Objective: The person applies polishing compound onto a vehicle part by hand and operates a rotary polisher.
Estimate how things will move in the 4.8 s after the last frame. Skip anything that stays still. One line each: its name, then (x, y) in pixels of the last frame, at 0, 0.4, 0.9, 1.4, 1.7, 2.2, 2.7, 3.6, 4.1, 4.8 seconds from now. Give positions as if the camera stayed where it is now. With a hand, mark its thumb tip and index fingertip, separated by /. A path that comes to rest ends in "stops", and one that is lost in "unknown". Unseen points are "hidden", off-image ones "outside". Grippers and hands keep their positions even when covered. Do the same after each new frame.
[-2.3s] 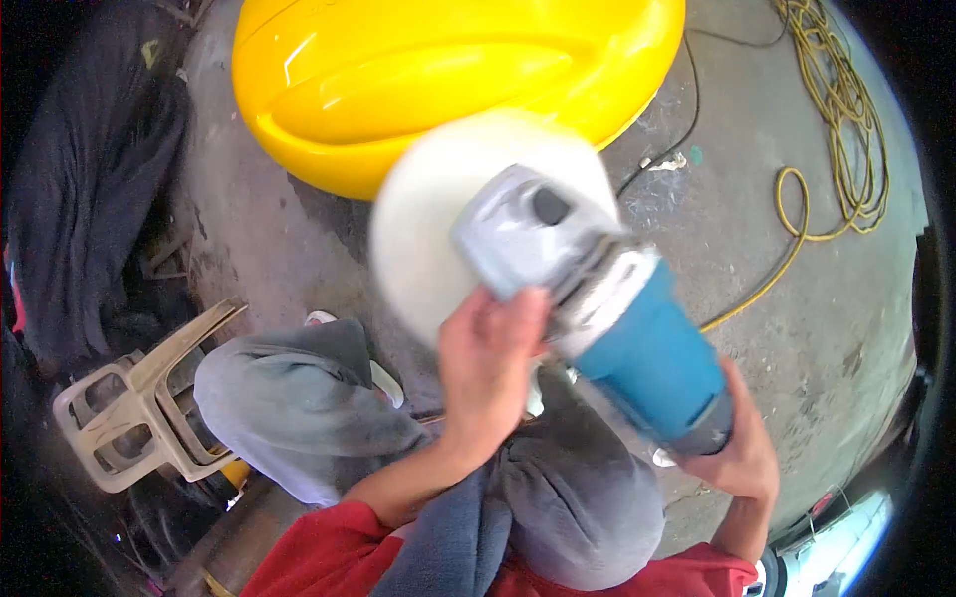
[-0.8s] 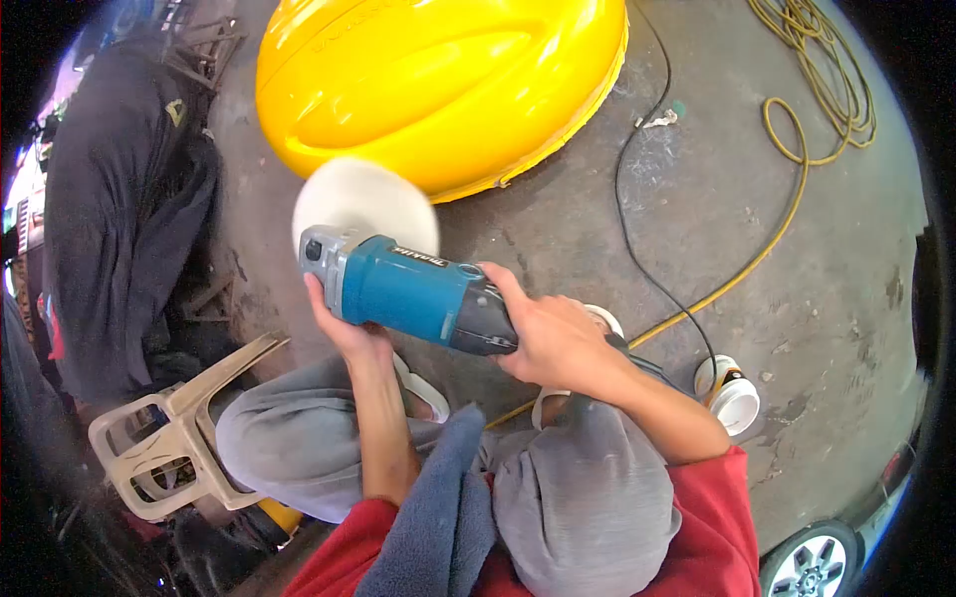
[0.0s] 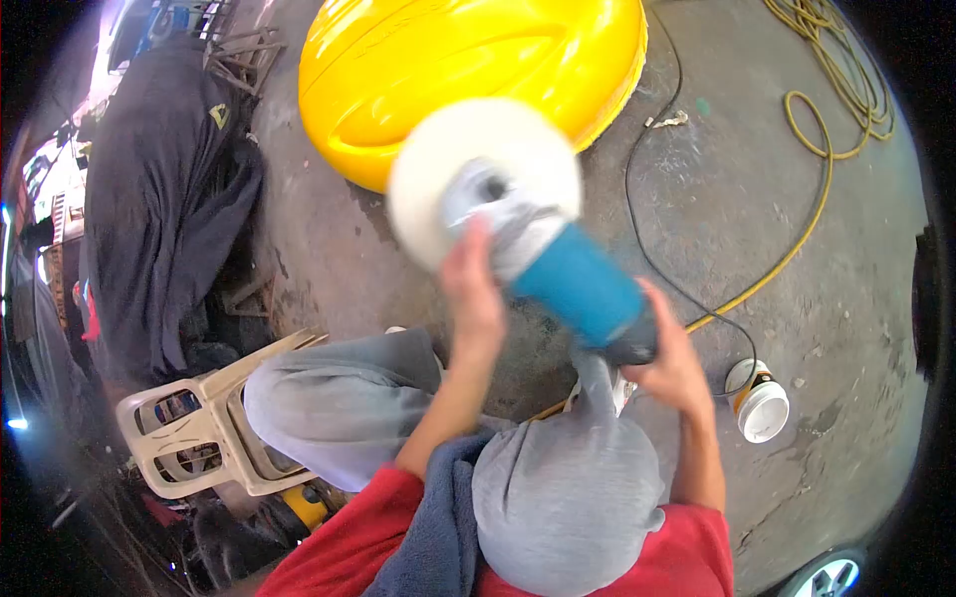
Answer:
teal rotary polisher with wool pad: (538, 251) (386, 272) (356, 264) (309, 229) (314, 233) (313, 237) (492, 278) (419, 278) (337, 312) (337, 298)
left hand: (465, 216)/(487, 209) (330, 270)/(362, 244) (301, 252)/(329, 233) (259, 207)/(281, 198) (261, 206)/(284, 197) (265, 218)/(289, 205) (408, 273)/(446, 250) (349, 280)/(373, 256) (239, 315)/(261, 280) (229, 299)/(252, 257)
right hand: (625, 364)/(638, 281) (473, 342)/(471, 256) (431, 331)/(440, 249) (361, 300)/(387, 228) (364, 319)/(396, 249) (368, 312)/(390, 237) (616, 329)/(579, 249) (543, 335)/(520, 259) (735, 403)/(782, 384) (740, 431)/(791, 406)

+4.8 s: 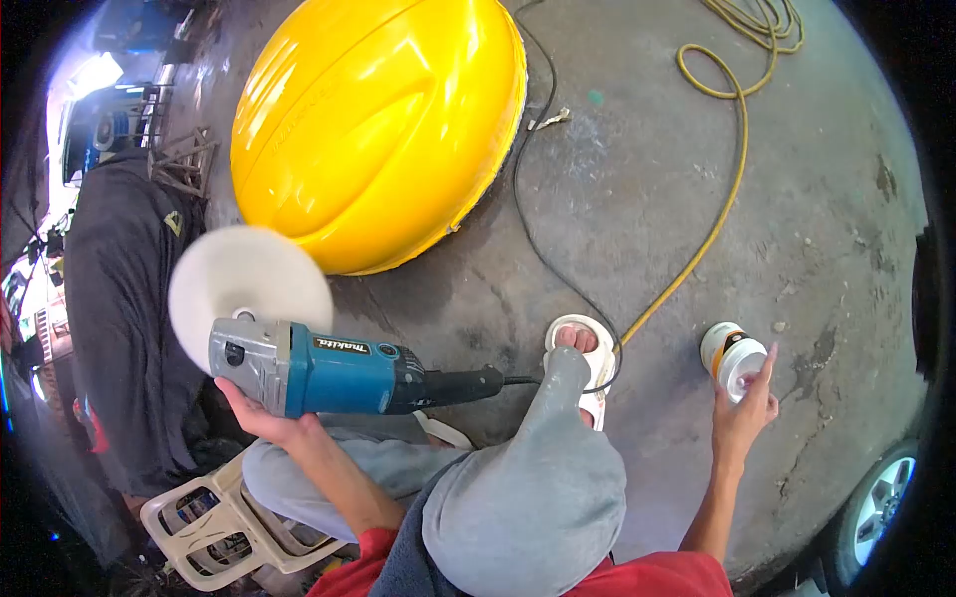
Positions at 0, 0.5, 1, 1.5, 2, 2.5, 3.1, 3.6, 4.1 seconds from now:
teal rotary polisher with wool pad: (306, 366) (301, 371) (313, 375) (313, 346) (287, 418) (287, 445) (304, 451) (308, 453) (290, 442)
left hand: (216, 381)/(229, 344) (233, 393)/(236, 371) (239, 401)/(241, 385) (230, 352)/(250, 323) (226, 432)/(233, 408) (226, 471)/(232, 444) (236, 471)/(234, 479) (231, 484)/(230, 494) (238, 466)/(219, 461)
right hand: (727, 388)/(770, 346) (474, 204)/(472, 152) (454, 112)/(448, 93) (501, 257)/(520, 232) (482, 277)/(520, 248) (384, 317)/(373, 280) (327, 287)/(308, 267) (342, 273)/(334, 251) (499, 296)/(478, 253)

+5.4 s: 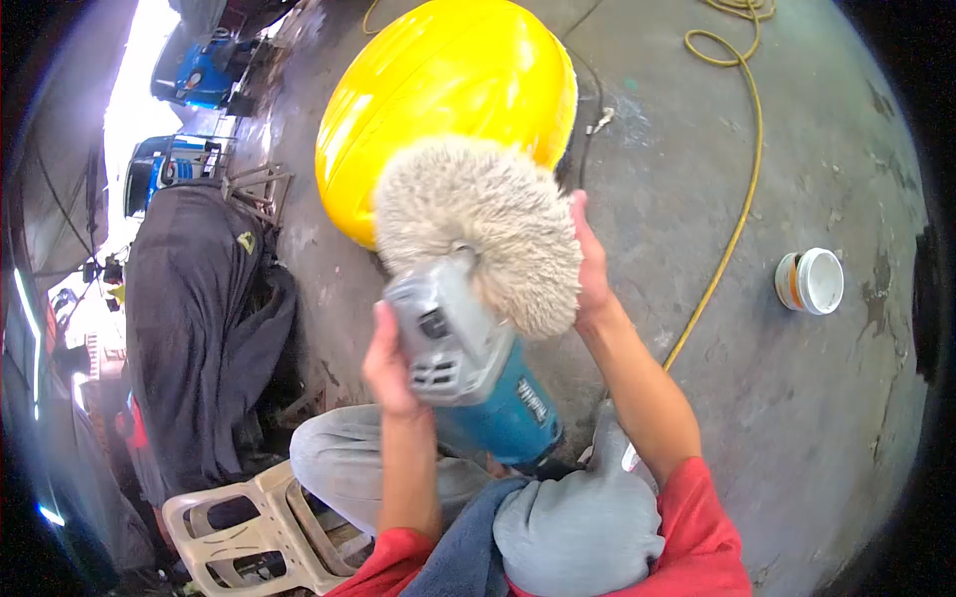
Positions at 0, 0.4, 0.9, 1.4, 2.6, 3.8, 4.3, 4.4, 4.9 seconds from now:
teal rotary polisher with wool pad: (478, 351) (467, 337) (255, 256) (484, 278) (531, 249) (526, 266) (601, 169) (590, 187) (586, 175)
left hand: (360, 309)/(400, 281) (371, 291)/(416, 270) (183, 225)/(204, 203) (495, 236)/(460, 227) (563, 223)/(525, 203) (537, 209)/(495, 213) (605, 112)/(556, 106) (592, 131)/(543, 127) (573, 121)/(531, 129)
right hand: (589, 210)/(517, 206) (560, 196)/(489, 206) (313, 359)/(353, 268) (444, 368)/(474, 334) (467, 354)/(473, 329) (509, 364)/(528, 316) (584, 269)/(590, 260) (571, 296)/(579, 276) (581, 293)/(599, 261)

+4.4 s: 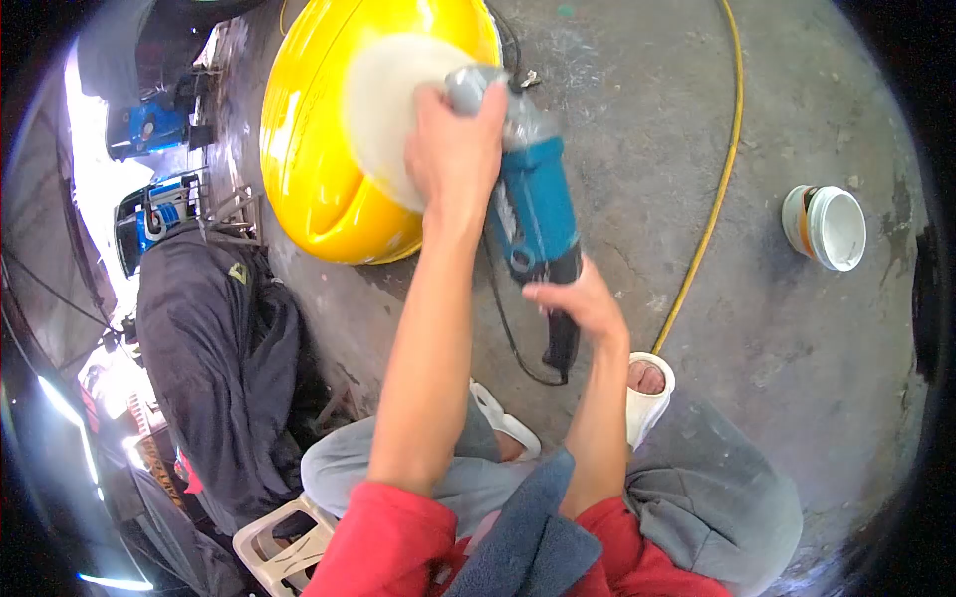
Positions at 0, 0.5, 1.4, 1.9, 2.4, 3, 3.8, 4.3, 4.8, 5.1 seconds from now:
teal rotary polisher with wool pad: (520, 161) (511, 148) (482, 216) (419, 300) (425, 289) (414, 303) (435, 290) (490, 129) (486, 260) (501, 108)
left hand: (499, 95)/(442, 106) (470, 91)/(431, 111) (415, 182)/(412, 190) (388, 274)/(368, 266) (418, 292)/(389, 272) (405, 316)/(377, 298) (410, 262)/(392, 257) (439, 67)/(418, 93) (413, 235)/(421, 236) (423, 83)/(438, 106)
right hand: (525, 295)/(537, 261) (536, 289)/(559, 238) (541, 339)/(572, 276) (423, 388)/(449, 339) (390, 374)/(396, 352) (385, 388)/(396, 363) (449, 386)/(470, 353) (538, 276)/(556, 248) (580, 364)/(598, 293) (620, 247)/(636, 185)

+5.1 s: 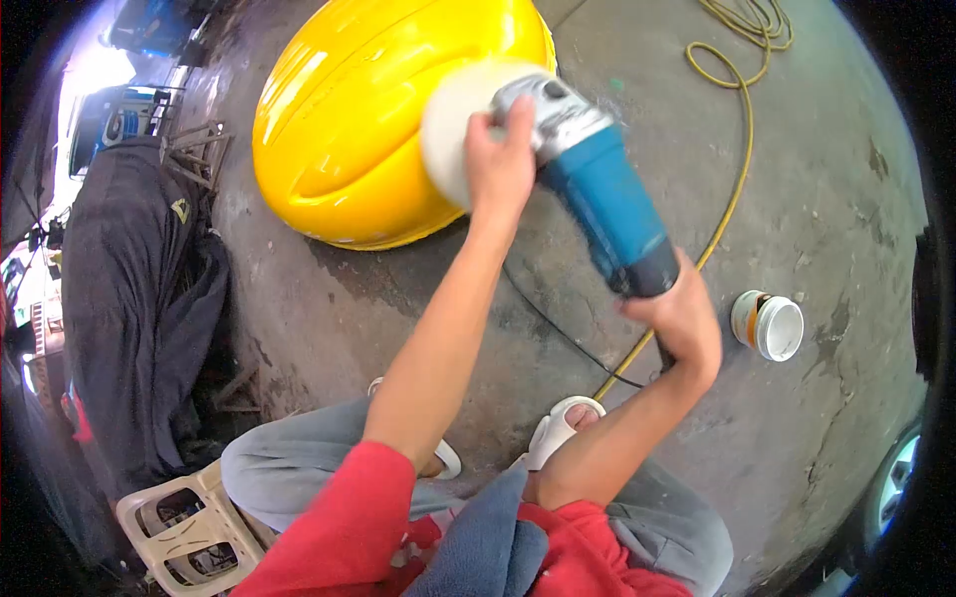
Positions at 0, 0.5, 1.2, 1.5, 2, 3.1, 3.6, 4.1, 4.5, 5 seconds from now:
teal rotary polisher with wool pad: (575, 157) (544, 227) (537, 228) (566, 158) (473, 249) (458, 271) (466, 289) (514, 249) (424, 299) (285, 299)
left hand: (523, 102)/(508, 126) (480, 163)/(483, 182) (457, 181)/(468, 182) (485, 117)/(495, 135) (390, 212)/(417, 205) (464, 232)/(429, 214) (490, 264)/(453, 232) (539, 208)/(496, 177) (367, 273)/(361, 262) (250, 293)/(266, 280)
right hand: (628, 304)/(649, 258) (612, 350)/(635, 295) (633, 346)/(654, 276) (660, 310)/(682, 242) (594, 360)/(615, 279) (423, 372)/(452, 328) (418, 382)/(433, 344) (467, 353)/(483, 326) (464, 400)/(493, 349) (343, 362)/(346, 305)

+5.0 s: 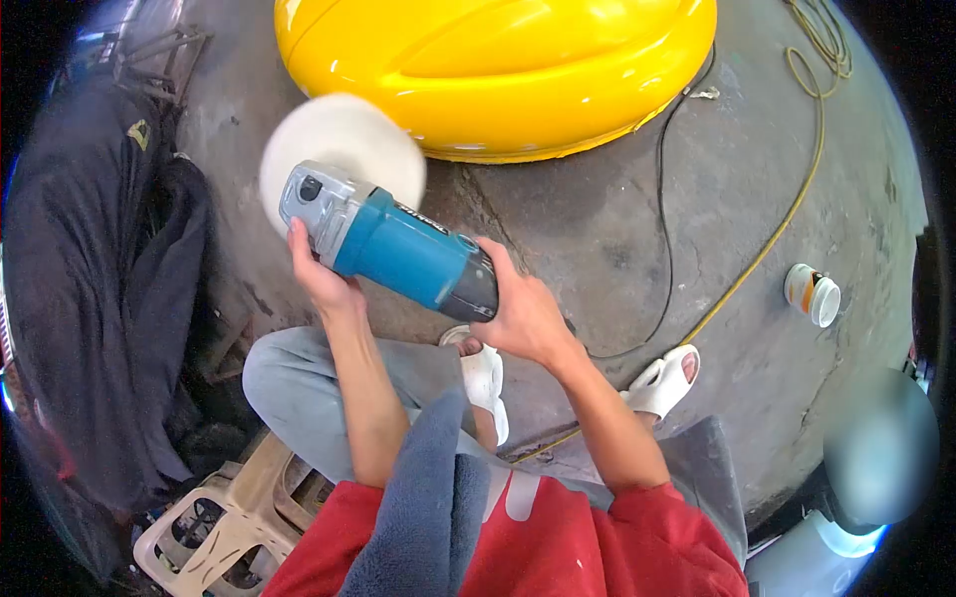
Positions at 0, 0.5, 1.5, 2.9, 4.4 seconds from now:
teal rotary polisher with wool pad: (370, 231) (635, 256) (601, 258) (397, 234) (432, 254)
left hand: (297, 224)/(315, 203) (536, 237)/(576, 213) (503, 229)/(526, 206) (298, 195)/(342, 177) (345, 174)/(386, 163)
right hand: (480, 321)/(487, 240) (715, 302)/(713, 247) (669, 313)/(678, 255) (496, 337)/(516, 254) (476, 368)/(516, 306)

